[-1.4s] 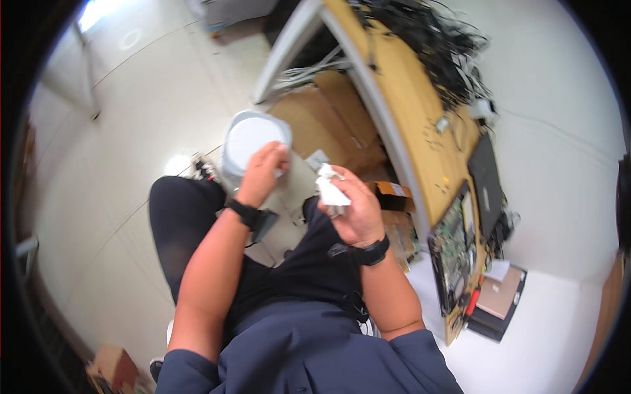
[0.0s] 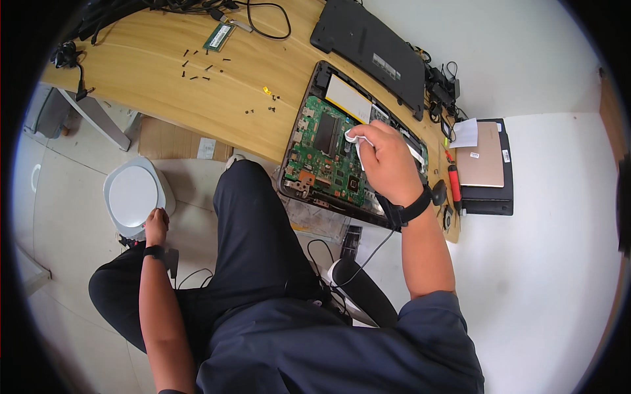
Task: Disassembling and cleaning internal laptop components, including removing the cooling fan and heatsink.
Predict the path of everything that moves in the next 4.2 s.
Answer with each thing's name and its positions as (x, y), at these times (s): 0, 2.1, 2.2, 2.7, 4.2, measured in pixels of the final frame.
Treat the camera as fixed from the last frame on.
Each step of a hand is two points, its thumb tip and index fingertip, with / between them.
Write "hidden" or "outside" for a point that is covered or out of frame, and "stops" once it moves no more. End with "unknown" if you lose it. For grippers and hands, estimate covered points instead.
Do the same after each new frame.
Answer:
white cleaning tissue: (353, 139) (371, 150) (368, 151) (387, 156) (353, 153)
left hand: (159, 206)/(164, 218) (170, 221)/(172, 227) (158, 221)/(163, 225) (170, 219)/(172, 222) (136, 207)/(140, 207)
right hand: (366, 143)/(356, 138) (382, 150)/(370, 140) (379, 151)/(368, 142) (398, 158)/(386, 148) (366, 166)/(354, 154)

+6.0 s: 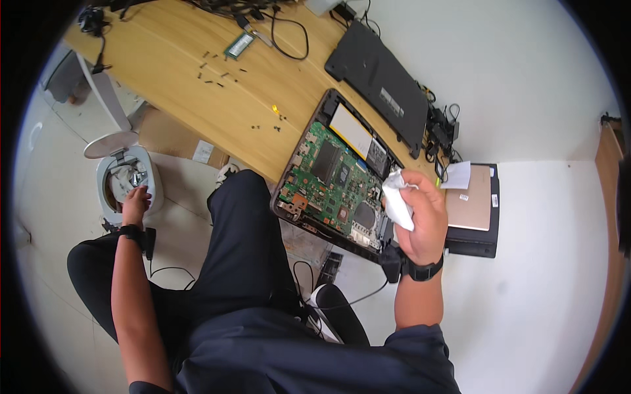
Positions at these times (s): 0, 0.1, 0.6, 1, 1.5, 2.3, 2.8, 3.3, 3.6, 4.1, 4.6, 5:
white cleaning tissue: (396, 201) (392, 218) (173, 224) (143, 212) (166, 209) (194, 260) (214, 290) (217, 288) (200, 309) (196, 289) (182, 317) (386, 285)
left hand: (141, 186)/(146, 186) (155, 181)/(160, 186) (137, 209)/(150, 203) (119, 193)/(127, 193) (123, 171)/(123, 174) (179, 268)/(175, 260) (184, 289)/(182, 291) (189, 292)/(189, 294) (157, 293)/(168, 293) (125, 276)/(139, 280) (116, 277)/(133, 262) (140, 226)/(153, 223)
right hand: (401, 191)/(394, 177) (398, 206)/(386, 186) (174, 205)/(161, 198) (138, 197)/(130, 190) (164, 190)/(158, 182) (204, 247)/(204, 250) (230, 288)/(227, 273) (230, 290)/(227, 279) (224, 309)/(238, 287) (242, 270)/(220, 248) (217, 320)/(213, 307) (413, 267)/(396, 262)

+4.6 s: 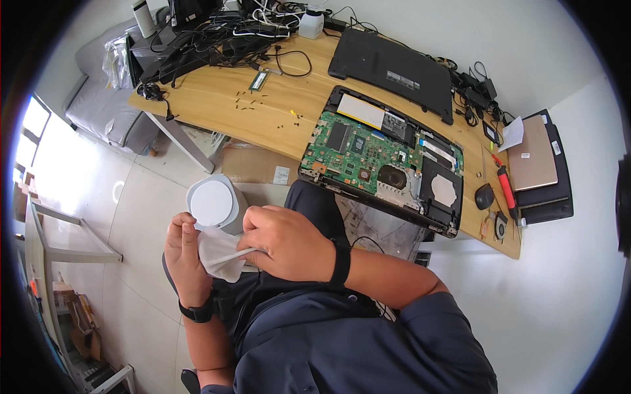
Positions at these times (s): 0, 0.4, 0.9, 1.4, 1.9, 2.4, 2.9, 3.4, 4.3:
white cleaning tissue: (221, 254) (371, 211) (465, 112) hidden outside (336, 13) outside (391, 150) (374, 164)
left hand: (181, 221)/(195, 217) (208, 208)/(219, 208) (239, 194)/(244, 202) (248, 187)/(250, 196) (244, 181)/(245, 187) (250, 188)/(247, 193) (254, 191)/(250, 195) (258, 201)/(254, 205) (251, 219)/(253, 207)
right hand: (246, 259)/(244, 247) (392, 188)/(377, 187) (466, 82)/(458, 88) unknown

